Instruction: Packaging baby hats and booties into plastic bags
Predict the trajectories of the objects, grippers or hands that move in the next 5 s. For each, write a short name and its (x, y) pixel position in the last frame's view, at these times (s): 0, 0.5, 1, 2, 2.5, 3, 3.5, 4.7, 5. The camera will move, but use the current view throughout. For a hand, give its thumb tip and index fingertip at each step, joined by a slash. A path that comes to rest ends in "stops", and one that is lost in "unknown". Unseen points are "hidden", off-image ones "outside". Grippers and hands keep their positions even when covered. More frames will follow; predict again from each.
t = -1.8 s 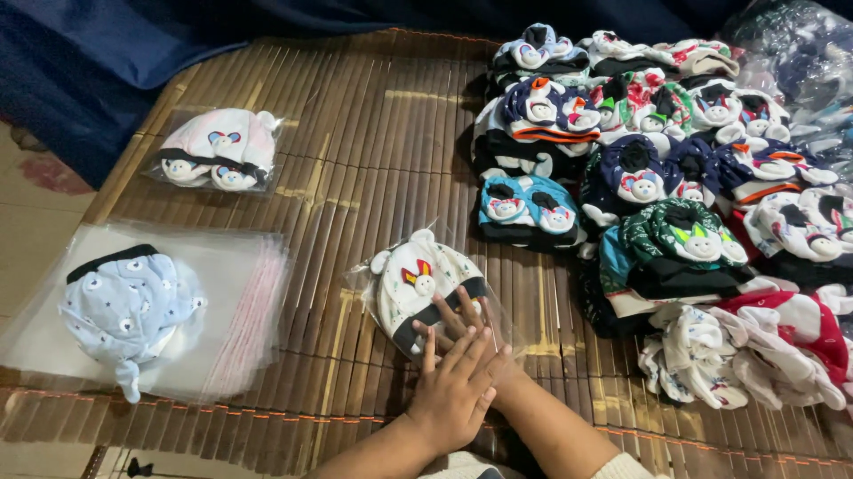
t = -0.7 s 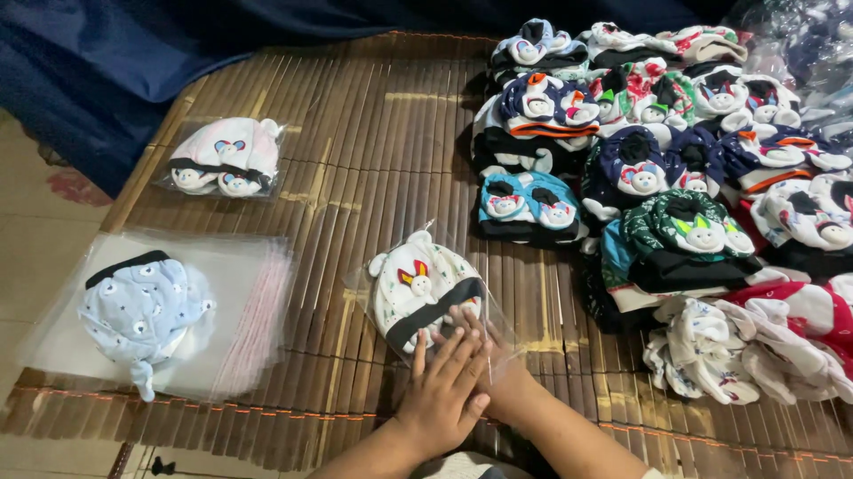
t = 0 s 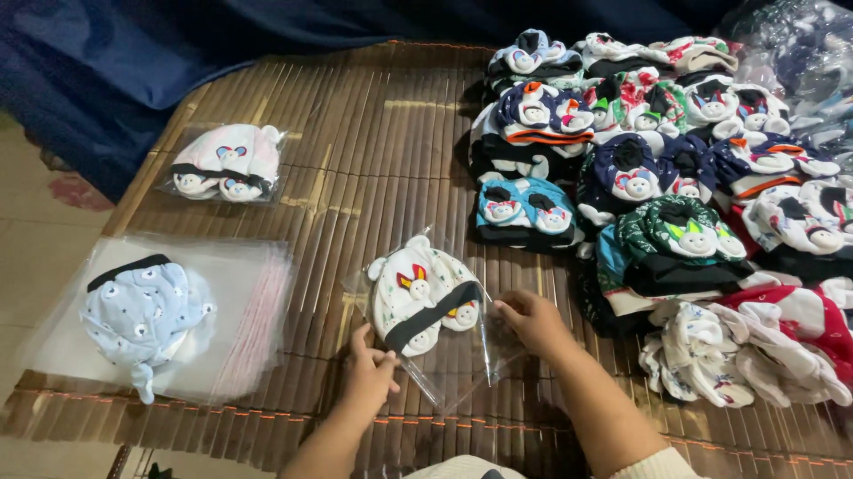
clear plastic bag with white baby hat and booties: (426, 305) (440, 311) stops
left hand: (391, 360)/(369, 328) (384, 347)/(375, 309) (443, 301)/(437, 265) (442, 304)/(436, 264) (440, 301)/(430, 264) (394, 309)/(386, 292) (389, 366)/(382, 373) (394, 368)/(394, 367) (390, 366)/(391, 365)
right hand: (501, 308)/(502, 308) (515, 334)/(519, 338) (458, 291)/(461, 265) (447, 295)/(442, 262) (458, 293)/(455, 264) (486, 297)/(493, 267) (513, 350)/(515, 347) (515, 358)/(515, 362) (515, 355)/(516, 353)

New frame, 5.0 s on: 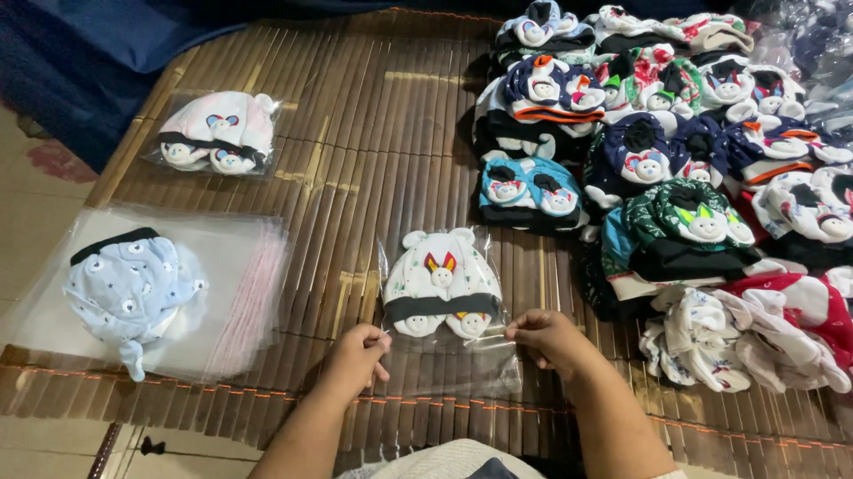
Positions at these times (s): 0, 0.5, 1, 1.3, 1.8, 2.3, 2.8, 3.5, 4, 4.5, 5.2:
clear plastic bag with white baby hat and booties: (443, 293) (441, 289) (439, 293) (439, 294) (438, 291) (441, 290) (448, 282) (453, 281) stops
left hand: (387, 344)/(388, 343) (381, 337)/(384, 332) (384, 347)/(386, 344) (385, 348)/(385, 344) (379, 338)/(380, 336) (377, 334)/(379, 331) (384, 321)/(385, 319) (399, 329)/(396, 328) (394, 328)/(389, 327) (391, 323)/(388, 324) (399, 303)/(396, 303)
right hand: (512, 336)/(512, 334) (517, 329)/(512, 330) (508, 337)/(503, 338) (507, 334)/(502, 336) (514, 327)/(508, 327) (517, 325)/(510, 325) (523, 323)/(522, 317) (515, 335)/(514, 328) (517, 319)/(520, 323) (519, 324)/(526, 328) (520, 309)/(526, 315)

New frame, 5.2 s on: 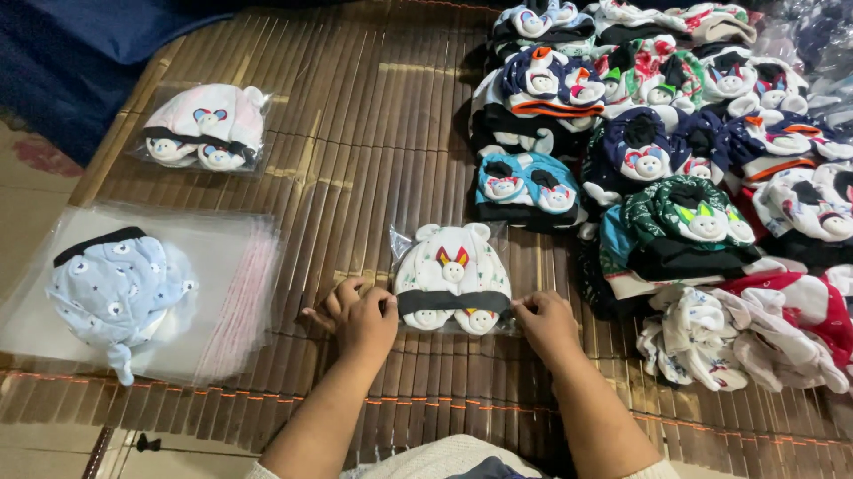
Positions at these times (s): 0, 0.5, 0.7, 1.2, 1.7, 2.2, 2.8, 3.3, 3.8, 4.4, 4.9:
left hand: (393, 300)/(390, 300) (394, 297)/(389, 296) (393, 297)/(389, 297) (395, 289)/(386, 259) (458, 277)/(455, 237) (455, 277)/(455, 238) (453, 276)/(454, 239) (453, 278)/(453, 240) (450, 275)/(446, 234) (437, 265)/(438, 240) (446, 288)/(452, 242)
right hand: (516, 305)/(522, 311) (514, 297)/(517, 299) (512, 296)/(518, 301) (516, 293)/(526, 287) (464, 276)/(470, 241) (462, 276)/(467, 239) (462, 277)/(467, 241) (457, 279)/(464, 244) (457, 274)/(465, 240) (472, 261)/(464, 238) (451, 284)/(457, 248)

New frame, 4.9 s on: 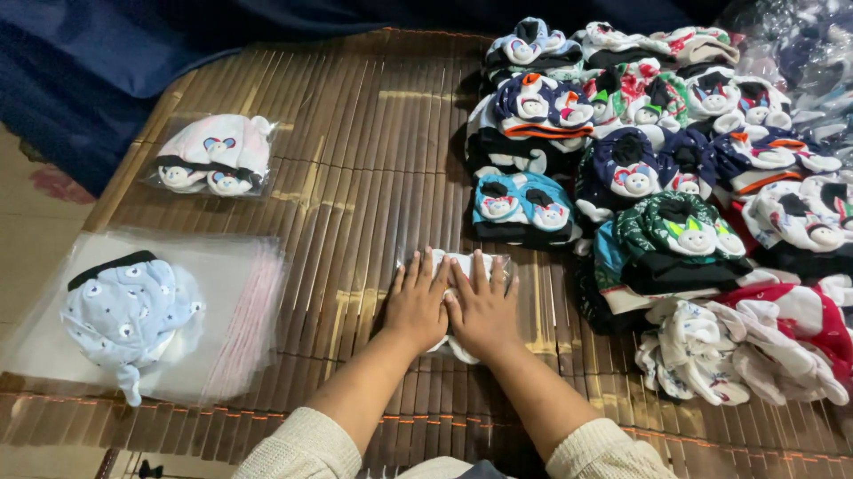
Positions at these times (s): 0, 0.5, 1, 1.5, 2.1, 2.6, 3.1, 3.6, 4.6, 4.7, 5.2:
clear plastic bag with white baby hat and booties: (450, 302) (448, 303) (451, 305) (453, 292) (445, 303) (448, 302) (442, 320) (267, 157) (208, 134) (207, 138) (210, 142)
left hand: (443, 304)/(448, 258) (440, 306)/(444, 261) (439, 298)/(439, 268) (447, 310)/(450, 271) (435, 302)/(420, 263) (392, 351)/(420, 381) (405, 338)/(408, 325) (226, 171)/(231, 159) (245, 194)/(228, 150) (245, 198)/(224, 155) (412, 247)/(401, 212)
right hand: (448, 299)/(453, 264) (447, 299)/(452, 266) (457, 299)/(468, 269) (453, 309)/(455, 275) (444, 316)/(464, 268) (445, 360)/(438, 310) (443, 387)/(435, 332) (462, 374)/(466, 320) (462, 373)/(462, 321) (462, 372)/(462, 320) (478, 351)/(478, 316)

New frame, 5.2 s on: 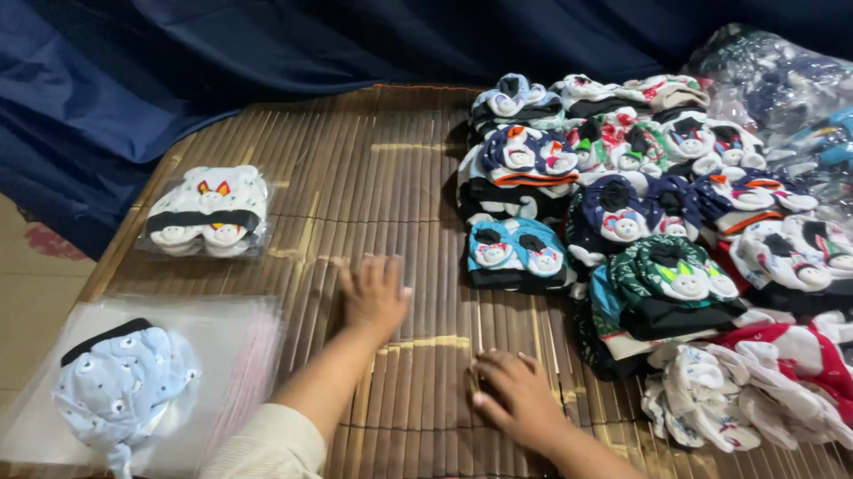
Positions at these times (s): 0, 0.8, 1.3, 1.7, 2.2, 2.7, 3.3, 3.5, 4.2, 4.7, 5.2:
turquoise and white baby hat: (517, 270) (510, 261) (470, 299) (447, 371) stops
turquoise baby bootie: (540, 253) (532, 243) (496, 304) (473, 378) (468, 373) (527, 341) (514, 355) (513, 357) (518, 362) stops
turquoise baby bootie: (489, 246) (494, 242) (451, 295) (422, 378) (418, 376) (343, 352) (353, 372) (355, 363) stops
left hand: (405, 291)/(393, 257) (484, 253)/(469, 254) (439, 302)/(424, 294) (409, 390)/(402, 365) (423, 404)/(426, 372) (348, 375)/(337, 353) (388, 393)/(383, 359) (392, 376)/(384, 344) (411, 343)/(417, 312) (407, 316)/(408, 309) (411, 319)/(417, 297)
right hand: (477, 401)/(476, 364) (532, 251)/(551, 252) (491, 321)/(509, 298) (483, 407)/(509, 366) (483, 414)/(459, 372) (544, 379)/(539, 334) (519, 399)/(509, 349) (517, 399)/(510, 350) (491, 424)/(475, 396) (471, 429)/(465, 404) (474, 427)/(472, 408)

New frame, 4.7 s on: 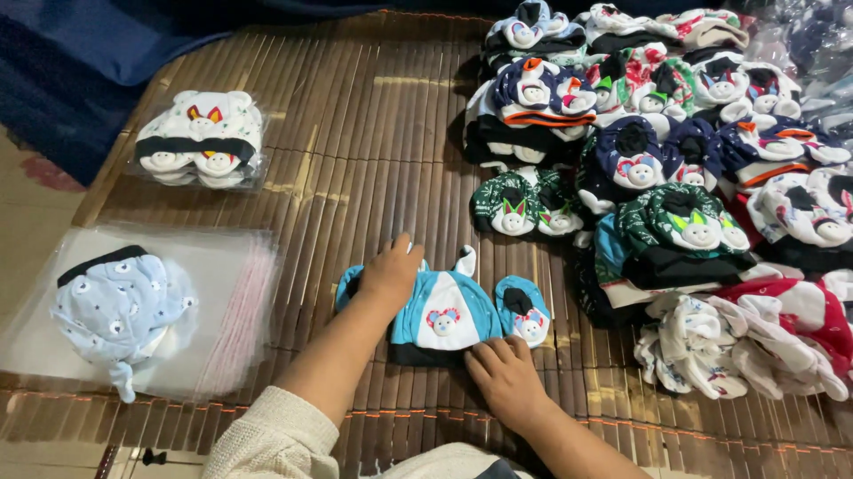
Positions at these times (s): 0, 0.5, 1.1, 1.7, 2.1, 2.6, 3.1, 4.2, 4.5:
turquoise baby bootie: (522, 311) (522, 311) (526, 304) (469, 347) (474, 352) (478, 354) stops
turquoise baby bootie: (350, 289) (350, 289) (350, 289) (350, 289) (350, 289) (350, 289) (350, 289) (395, 276) (470, 292)
left hand: (413, 264)/(415, 258) (417, 266)/(424, 245) (457, 355)/(465, 334) (450, 322)/(462, 304) (463, 322)/(470, 304) (464, 340)/(474, 325) (448, 351)/(465, 329) (434, 353)/(445, 325) (434, 345)/(439, 321)
right hand: (472, 374)/(467, 350) (475, 371)/(474, 352) (544, 343)/(528, 300) (472, 381)/(465, 358) (466, 384)/(457, 348) (480, 374)/(478, 337) (501, 364)/(493, 337) (420, 289)/(406, 271) (490, 305)/(486, 288)

